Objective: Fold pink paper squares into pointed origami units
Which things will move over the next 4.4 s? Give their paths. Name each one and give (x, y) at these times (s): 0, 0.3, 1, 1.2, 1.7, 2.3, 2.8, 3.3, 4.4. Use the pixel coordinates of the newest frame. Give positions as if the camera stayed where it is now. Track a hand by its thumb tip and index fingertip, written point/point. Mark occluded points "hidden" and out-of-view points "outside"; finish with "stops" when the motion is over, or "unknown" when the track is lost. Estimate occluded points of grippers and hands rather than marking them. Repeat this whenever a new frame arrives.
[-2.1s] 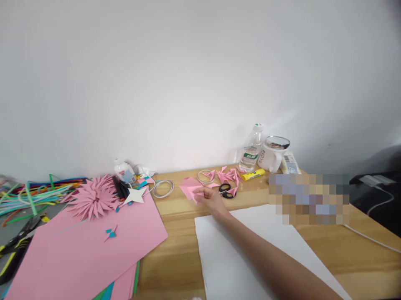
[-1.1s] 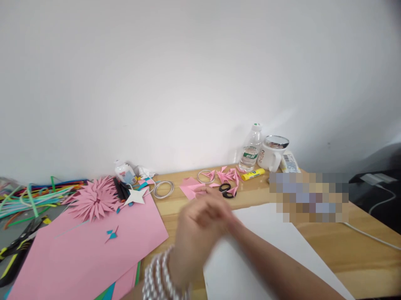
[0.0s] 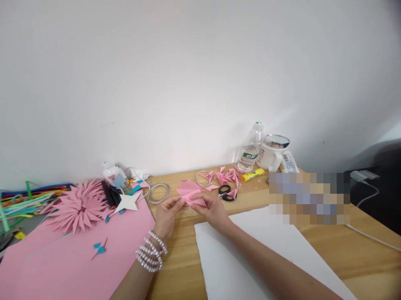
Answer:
left hand: (186, 201)/(186, 199) (186, 201)/(186, 200) (188, 203)/(186, 200) (188, 203)/(186, 201) (190, 205)/(188, 203) (192, 205)/(190, 207) (188, 203)/(186, 203) (188, 202)/(186, 202) (189, 201)/(191, 204)

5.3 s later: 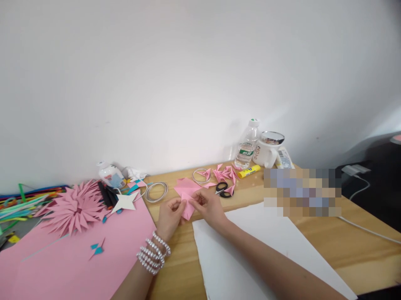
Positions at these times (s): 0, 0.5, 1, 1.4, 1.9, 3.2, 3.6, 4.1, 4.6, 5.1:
left hand: (189, 201)/(189, 206) (188, 200)/(187, 206) (190, 203)/(191, 211) (196, 207)/(195, 209) (197, 208)/(196, 212) (196, 204)/(198, 215) (198, 209)/(199, 214) (202, 210)/(200, 220) (203, 212)/(201, 221) (200, 210)/(204, 221)

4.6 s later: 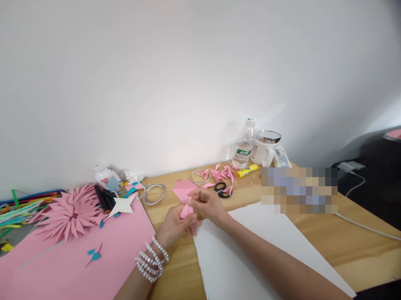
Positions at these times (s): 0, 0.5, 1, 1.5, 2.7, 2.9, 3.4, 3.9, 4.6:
left hand: (201, 214)/(199, 222) (199, 211)/(202, 222) (199, 212)/(202, 222) (196, 208)/(194, 219) (191, 205)/(183, 215) (192, 206)/(183, 214) (187, 203)/(185, 207) stops
right hand: (189, 202)/(189, 197) (189, 203)/(190, 197) (190, 198)/(194, 204) (189, 201)/(195, 204) (188, 204)/(189, 204) (188, 204)/(189, 205) (187, 207)/(186, 199) (186, 212)/(188, 202) (188, 207)/(185, 202)

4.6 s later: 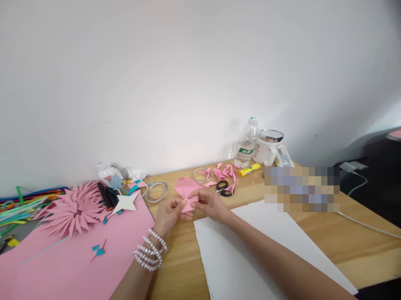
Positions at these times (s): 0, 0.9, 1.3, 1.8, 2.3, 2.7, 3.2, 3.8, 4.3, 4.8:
small pink origami paper: (189, 206) (188, 199) (188, 199) (188, 198) (196, 209) (195, 211) (188, 196) (189, 205) stops
left hand: (191, 201)/(189, 206) (188, 202)/(188, 204) (188, 204)/(189, 201) (185, 199)/(187, 195) (198, 209)/(193, 214) (199, 211)/(194, 217) (189, 199)/(188, 204) (189, 200)/(186, 198) (190, 203)/(186, 200) (190, 203)/(185, 199)
right hand: (191, 205)/(188, 200) (193, 201)/(190, 196) (193, 200)/(190, 195) (194, 199)/(190, 196) (193, 205)/(190, 193) (196, 206)/(190, 197) (192, 197)/(193, 189) (191, 202)/(194, 199) stops

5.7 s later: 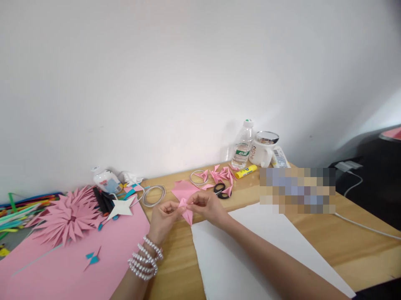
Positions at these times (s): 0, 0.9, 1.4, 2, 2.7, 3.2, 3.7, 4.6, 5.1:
small pink origami paper: (185, 209) (186, 209) (187, 207) (186, 209) (186, 208) (184, 195) (183, 200) (178, 205) (177, 208)
left hand: (187, 209)/(184, 210) (186, 206)/(182, 204) (185, 206)/(183, 203) (186, 206)/(184, 206) (185, 206)/(181, 199) (182, 202)/(177, 194) (188, 204)/(187, 204) (182, 206)/(180, 206) (179, 207)/(178, 207)
right hand: (186, 208)/(189, 207) (186, 208)/(189, 206) (186, 205)/(187, 203) (186, 205)/(187, 207) (187, 204)/(187, 201) (188, 203)/(189, 202) (187, 204)/(189, 199) (187, 207)/(186, 209) (187, 211)/(179, 207)

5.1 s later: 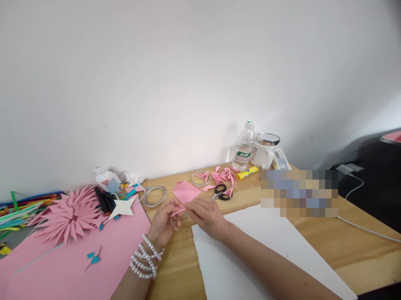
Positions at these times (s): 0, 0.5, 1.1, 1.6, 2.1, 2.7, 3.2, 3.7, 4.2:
small pink origami paper: (179, 208) (184, 211) (183, 208) (186, 210) (188, 208) (187, 207) (184, 205) (184, 205) (186, 201)
left hand: (181, 207)/(179, 208) (185, 209)/(183, 209) (188, 209)/(185, 201) (191, 211)/(188, 194) (193, 208)/(188, 194) (195, 210)/(188, 196) (190, 206)/(182, 193) (192, 207)/(187, 200) (193, 208)/(188, 210)
right hand: (188, 212)/(181, 208) (187, 205)/(188, 216) (188, 209)/(190, 217) (190, 207)/(191, 215) (189, 202)/(195, 215) (188, 203)/(196, 211) (189, 200)/(196, 211) (190, 204)/(186, 205) (189, 206)/(191, 202)

